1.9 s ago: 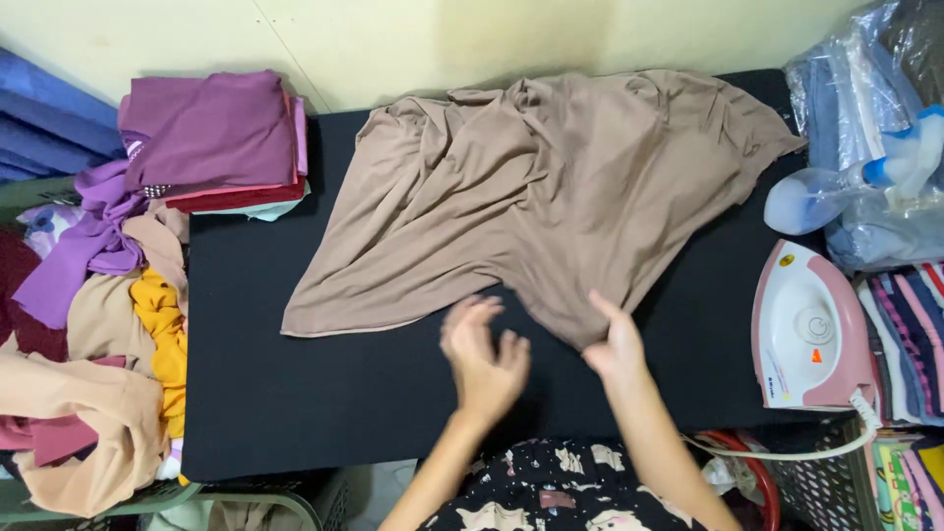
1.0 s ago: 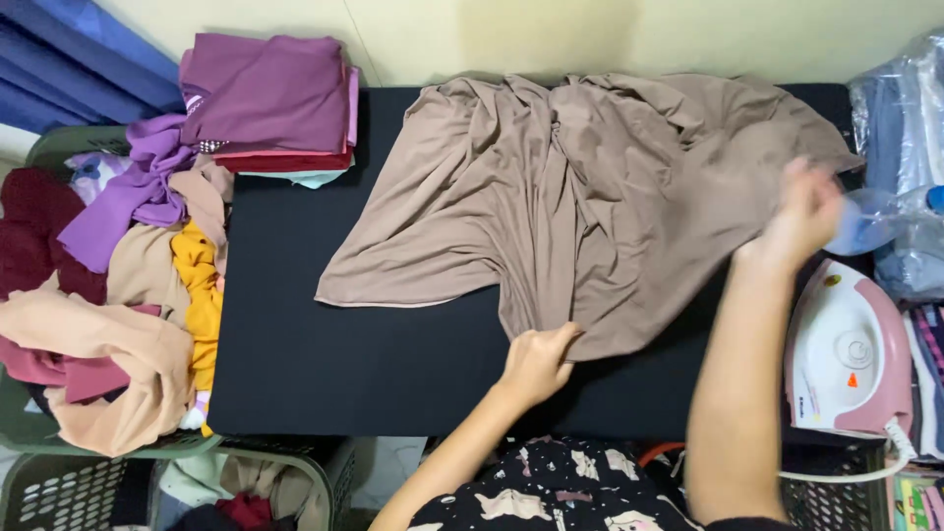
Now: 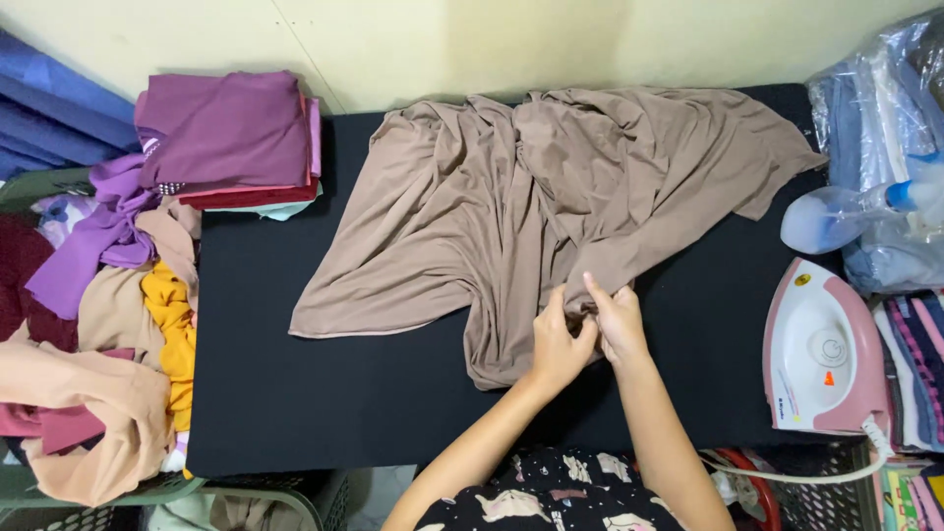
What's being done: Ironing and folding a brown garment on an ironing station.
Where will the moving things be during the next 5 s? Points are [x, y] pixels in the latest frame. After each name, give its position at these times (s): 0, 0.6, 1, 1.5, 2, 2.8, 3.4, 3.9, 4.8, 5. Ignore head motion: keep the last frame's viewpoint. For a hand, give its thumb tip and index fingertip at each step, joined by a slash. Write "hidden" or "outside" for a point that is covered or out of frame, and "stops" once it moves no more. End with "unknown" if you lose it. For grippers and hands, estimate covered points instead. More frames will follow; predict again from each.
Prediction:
brown garment: [538, 218] [540, 221] [522, 226] [538, 240] [567, 240] [561, 222] [565, 221] [565, 224] stops
left hand: [592, 318]/[569, 285] [561, 365]/[565, 366] [650, 365]/[659, 347] [374, 349]/[356, 345] [348, 309]/[356, 312] [457, 249]/[447, 235] [506, 339]/[499, 319] [433, 292]/[422, 295] [410, 261]/[412, 257] [333, 257]/[303, 246]
right hand: [588, 277]/[585, 269] [761, 174]/[750, 160] [602, 186]/[578, 141] [695, 252]/[674, 224] [504, 245]/[511, 216] [624, 146]/[630, 155] [602, 243]/[598, 246] [730, 196]/[722, 205] [606, 161]/[604, 169] [758, 126]/[780, 106]

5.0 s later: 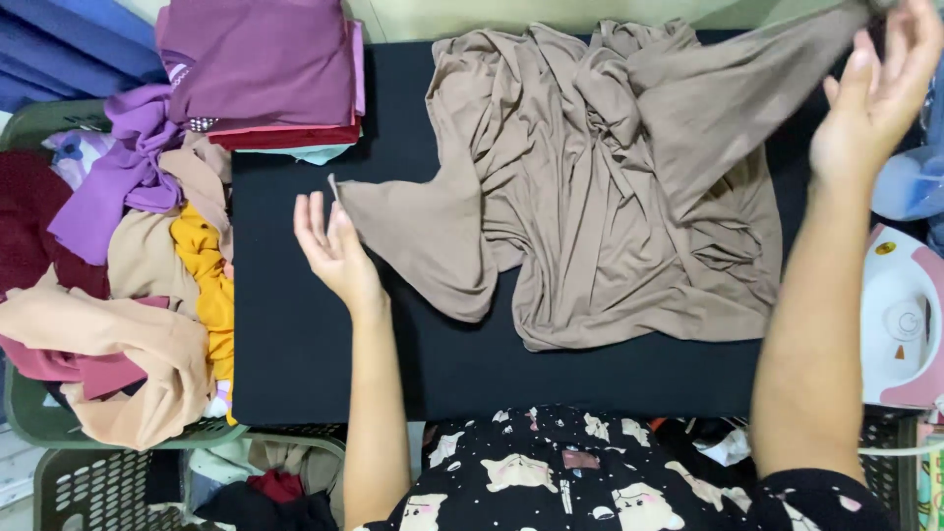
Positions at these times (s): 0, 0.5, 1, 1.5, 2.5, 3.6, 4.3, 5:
brown garment: [597, 189] [607, 183] [584, 183] [576, 190] [581, 190] [558, 171] [587, 170] [607, 184]
left hand: [350, 213]/[320, 200] [545, 331]/[557, 310] [570, 366]/[561, 348] [607, 241]/[598, 245] [392, 273]/[387, 278] [365, 243]/[369, 233] [463, 297]/[457, 288] [474, 261]/[456, 260]
right hand: [850, 67]/[885, 41] [590, 335]/[581, 360] [712, 237]/[739, 232] [609, 299]/[611, 296] [870, 151]/[866, 143] [750, 225]/[757, 219] [555, 289]/[562, 261] [566, 197]/[564, 191]

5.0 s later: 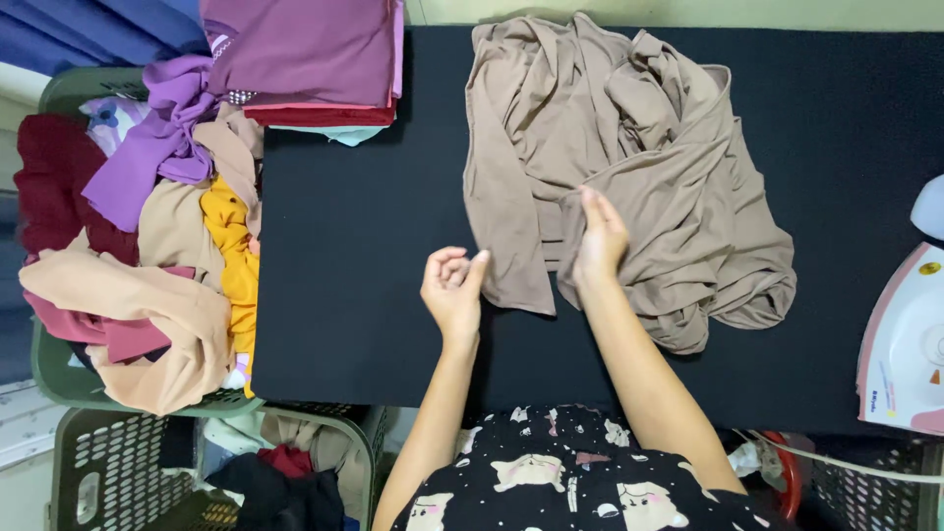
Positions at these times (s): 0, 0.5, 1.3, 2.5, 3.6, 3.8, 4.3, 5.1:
brown garment: [619, 184] [628, 186] [630, 180] [619, 172] [539, 168] [530, 177] [532, 169] [528, 158]
left hand: [480, 255]/[462, 253] [551, 234]/[546, 216] [557, 221]/[553, 211] [468, 70]/[461, 75] [158, 183]/[170, 184] [266, 194]/[256, 195] [491, 234]/[494, 215] [366, 175]/[360, 157]
right hand: [577, 195]/[575, 189] [571, 225]/[577, 215] [561, 236]/[573, 222] [710, 212]/[710, 217] [851, 231]/[850, 218] [800, 204]/[791, 188] [774, 249]/[778, 233] [799, 237]/[798, 228]

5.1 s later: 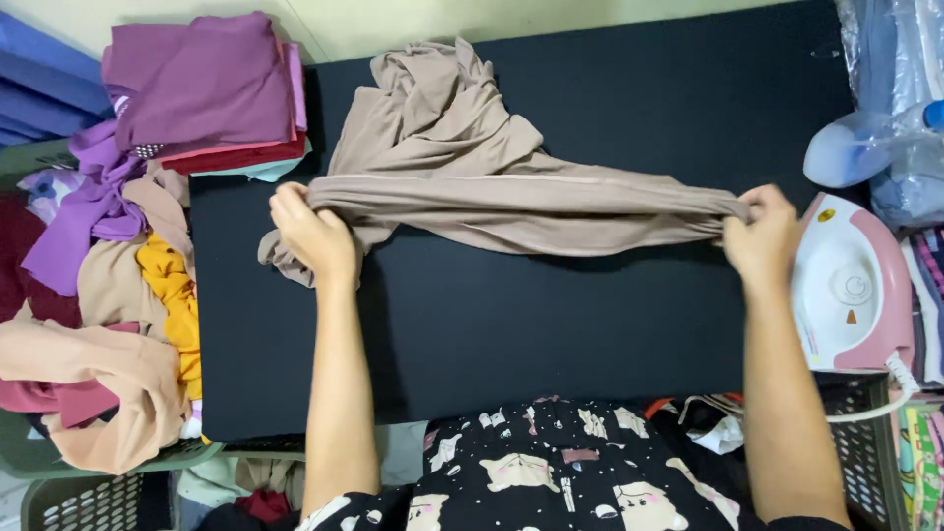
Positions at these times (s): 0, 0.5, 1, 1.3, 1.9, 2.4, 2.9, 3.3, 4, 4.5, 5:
brown garment: [472, 174] [441, 176] [408, 193] [458, 188] [449, 179] [496, 180] [547, 175] outside [584, 196] [583, 234] [584, 250]
left hand: [315, 210]/[306, 193] [534, 258]/[540, 249] [497, 361]/[511, 336] [400, 365]/[408, 341] [392, 328]/[386, 325] [392, 291]/[392, 288] [337, 112]/[336, 87] outside [445, 238]/[404, 231] [433, 367]/[414, 343] [483, 250]/[462, 244]
right hand: [738, 217]/[736, 209] [584, 291]/[581, 272] [473, 172]/[480, 134] [616, 134]/[628, 124] [558, 111]/[552, 84] [707, 197]/[699, 174] [772, 109]/[754, 90] outside [684, 232]/[748, 216] [681, 316]/[704, 286] [698, 200]/[721, 197]

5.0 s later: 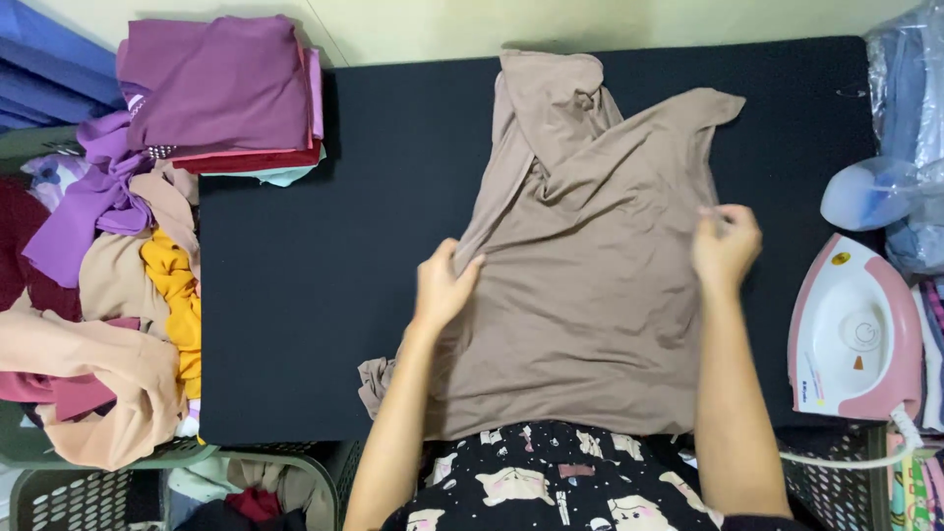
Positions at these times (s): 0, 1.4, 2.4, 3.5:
brown garment: [583, 265] [585, 250] [592, 244] [569, 284]
left hand: [481, 262]/[460, 255] [366, 98]/[369, 104] [489, 156]/[464, 154] [421, 186]/[412, 166]
right hand: [700, 219]/[723, 218] [795, 55]/[804, 43] [745, 174]/[747, 170] [834, 258]/[809, 253]

